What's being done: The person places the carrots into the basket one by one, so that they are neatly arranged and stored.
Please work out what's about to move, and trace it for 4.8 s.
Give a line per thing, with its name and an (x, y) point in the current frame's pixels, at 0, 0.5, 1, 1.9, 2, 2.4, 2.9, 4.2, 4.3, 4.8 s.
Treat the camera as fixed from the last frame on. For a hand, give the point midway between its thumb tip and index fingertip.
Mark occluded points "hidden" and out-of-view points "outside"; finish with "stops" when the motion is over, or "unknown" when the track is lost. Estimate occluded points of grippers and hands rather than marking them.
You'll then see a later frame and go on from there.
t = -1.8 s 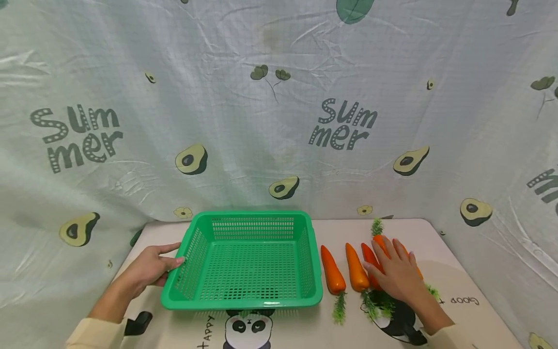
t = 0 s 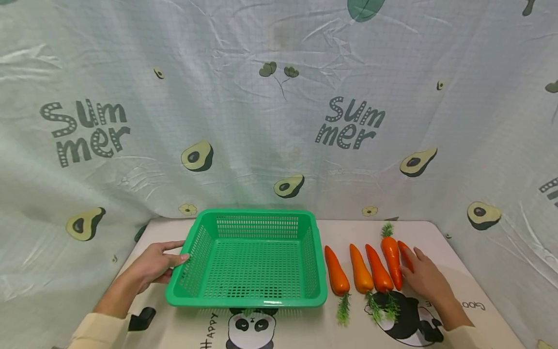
orange toy carrot with green leaves: (409, 259) (411, 260) (412, 261) (415, 256) (416, 255) (415, 252) (410, 246) (382, 240) (381, 239) (375, 238)
right hand: (399, 258) (407, 263) (413, 269) (417, 262) (418, 261) (418, 258) (413, 251) (386, 247) (384, 247) (378, 244)

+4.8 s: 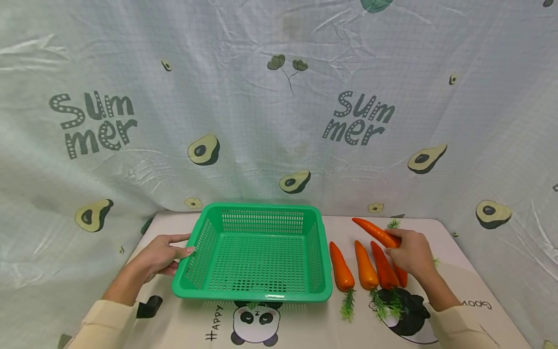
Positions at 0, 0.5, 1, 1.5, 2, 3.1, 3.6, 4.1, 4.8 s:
orange toy carrot with green leaves: (382, 236) (375, 232) (370, 230) (363, 229) (355, 226) (334, 223) (321, 222) (312, 221) (300, 221)
right hand: (383, 241) (377, 238) (372, 236) (365, 234) (356, 231) (334, 226) (323, 225) (315, 223) (305, 222)

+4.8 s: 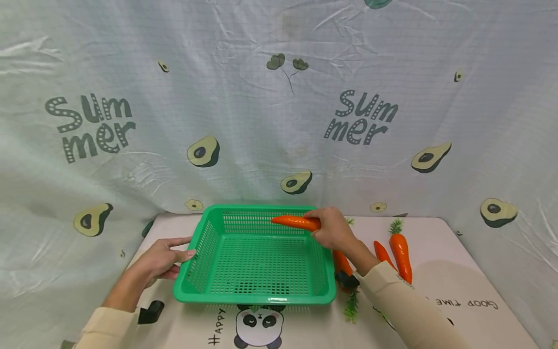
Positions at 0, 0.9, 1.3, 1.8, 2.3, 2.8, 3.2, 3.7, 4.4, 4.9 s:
orange toy carrot with green leaves: (302, 223) (291, 219) (284, 219) (279, 222) (273, 223) (272, 223) (270, 224) stops
right hand: (307, 224) (296, 221) (288, 222) (281, 224) (275, 226) (274, 226) (272, 227) stops

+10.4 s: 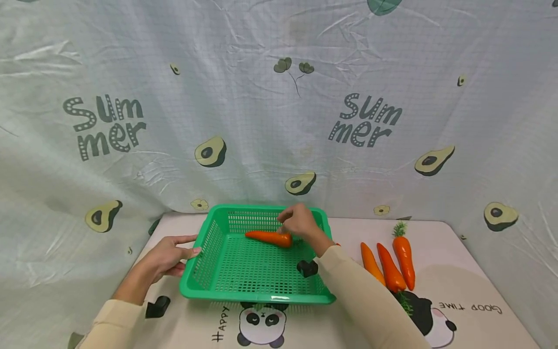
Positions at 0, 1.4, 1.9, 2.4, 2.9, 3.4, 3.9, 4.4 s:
right hand: (274, 226) (293, 220) (302, 220) (309, 219) (316, 217) (325, 217) (334, 218) (343, 220)

